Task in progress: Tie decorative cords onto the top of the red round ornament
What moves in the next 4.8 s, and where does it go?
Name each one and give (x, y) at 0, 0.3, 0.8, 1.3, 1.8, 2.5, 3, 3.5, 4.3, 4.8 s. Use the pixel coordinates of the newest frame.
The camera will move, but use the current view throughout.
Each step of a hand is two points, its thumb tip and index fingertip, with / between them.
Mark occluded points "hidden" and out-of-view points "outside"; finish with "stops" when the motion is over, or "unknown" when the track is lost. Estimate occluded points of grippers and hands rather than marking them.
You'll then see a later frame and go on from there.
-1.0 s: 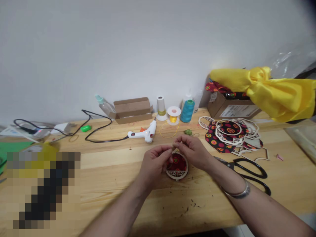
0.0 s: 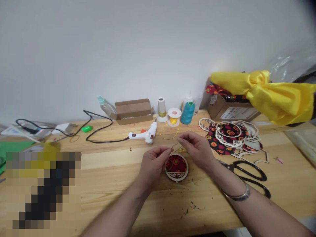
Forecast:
right hand: (179, 140)/(178, 140) (175, 146)/(174, 149) (174, 146)/(173, 149) (176, 148)/(173, 150) (175, 149)/(174, 151) (176, 149)/(175, 152) (175, 151)/(174, 152) (175, 150)/(174, 152) (172, 149)/(169, 145) (174, 149)/(171, 149)

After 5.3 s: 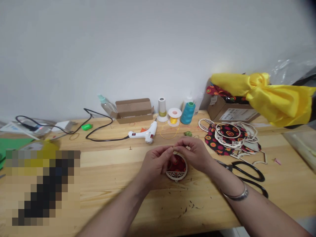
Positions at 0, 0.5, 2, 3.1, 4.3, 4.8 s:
left hand: (173, 148)/(177, 149) (173, 149)/(174, 151) (171, 148)/(172, 151) (172, 149)/(176, 155) (169, 147)/(171, 147) (169, 146)/(171, 147)
right hand: (175, 147)/(176, 152) (175, 148)/(173, 150) (176, 145)/(176, 148) (175, 146)/(175, 150) (242, 181)/(233, 171) (234, 168)/(229, 162)

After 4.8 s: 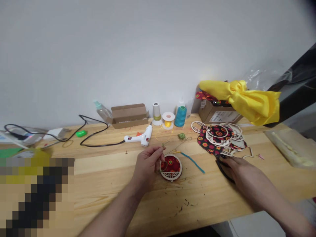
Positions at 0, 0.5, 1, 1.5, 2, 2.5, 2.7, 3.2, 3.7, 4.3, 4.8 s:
left hand: (164, 147)/(166, 148) (164, 147)/(165, 151) (165, 148)/(168, 152) (169, 152)/(171, 155) (161, 146)/(163, 139) (165, 147)/(169, 151) (166, 149)/(169, 154) (167, 151)/(170, 150) (165, 149)/(166, 154) (166, 149)/(168, 152) (169, 153)/(171, 157)
right hand: (224, 165)/(220, 161) (169, 149)/(166, 154) (166, 149)/(165, 149) (169, 145)/(171, 149) (168, 141)/(169, 145) (166, 147)/(165, 149) (166, 147)/(166, 148) (167, 147)/(168, 150) (169, 142)/(168, 142) (168, 148)/(166, 148) (168, 148)/(168, 149)

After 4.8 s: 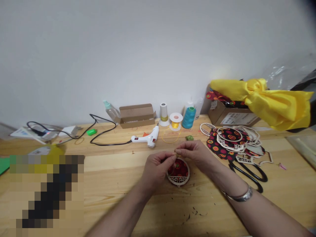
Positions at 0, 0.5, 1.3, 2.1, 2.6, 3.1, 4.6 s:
left hand: (177, 157)/(179, 161) (176, 155)/(177, 161) (174, 153)/(176, 160) (174, 153)/(176, 159) (174, 152)/(176, 156) stops

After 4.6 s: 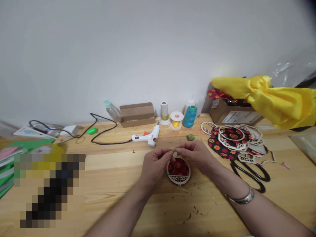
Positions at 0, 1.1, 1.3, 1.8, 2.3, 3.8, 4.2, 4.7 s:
left hand: (174, 151)/(175, 154) (174, 150)/(177, 161) (175, 152)/(179, 157) (175, 153)/(176, 160) (175, 154)/(173, 160) (173, 151)/(171, 159) (173, 151)/(172, 158) (174, 152)/(174, 158)
right hand: (176, 150)/(176, 153) (175, 150)/(177, 154) (176, 150)/(178, 155) (176, 151)/(177, 154) (176, 149)/(176, 151) (175, 160)/(173, 160) (178, 147)/(174, 147) (176, 152)/(174, 153)

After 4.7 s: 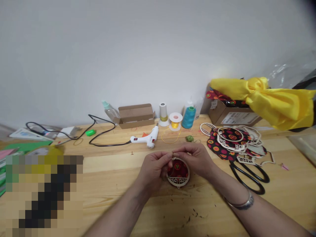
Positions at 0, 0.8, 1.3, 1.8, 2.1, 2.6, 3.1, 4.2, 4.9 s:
thin gold cord: (173, 154) (173, 153) (172, 152) (170, 152) (176, 161) (174, 155) (172, 153) stops
left hand: (173, 154)/(173, 159) (174, 154)/(174, 158) (172, 152)/(171, 156) (171, 153)/(171, 155) (179, 161)/(177, 168) (174, 155)/(173, 162) (172, 153)/(172, 161) (172, 153)/(173, 158) (172, 152)/(173, 157)
right hand: (175, 153)/(173, 154) (177, 150)/(175, 155) (176, 152)/(173, 153) (174, 161)/(172, 161) (177, 156)/(175, 159) (175, 154)/(176, 155) (174, 153)/(174, 154) (174, 152)/(173, 155) (175, 149)/(176, 155)

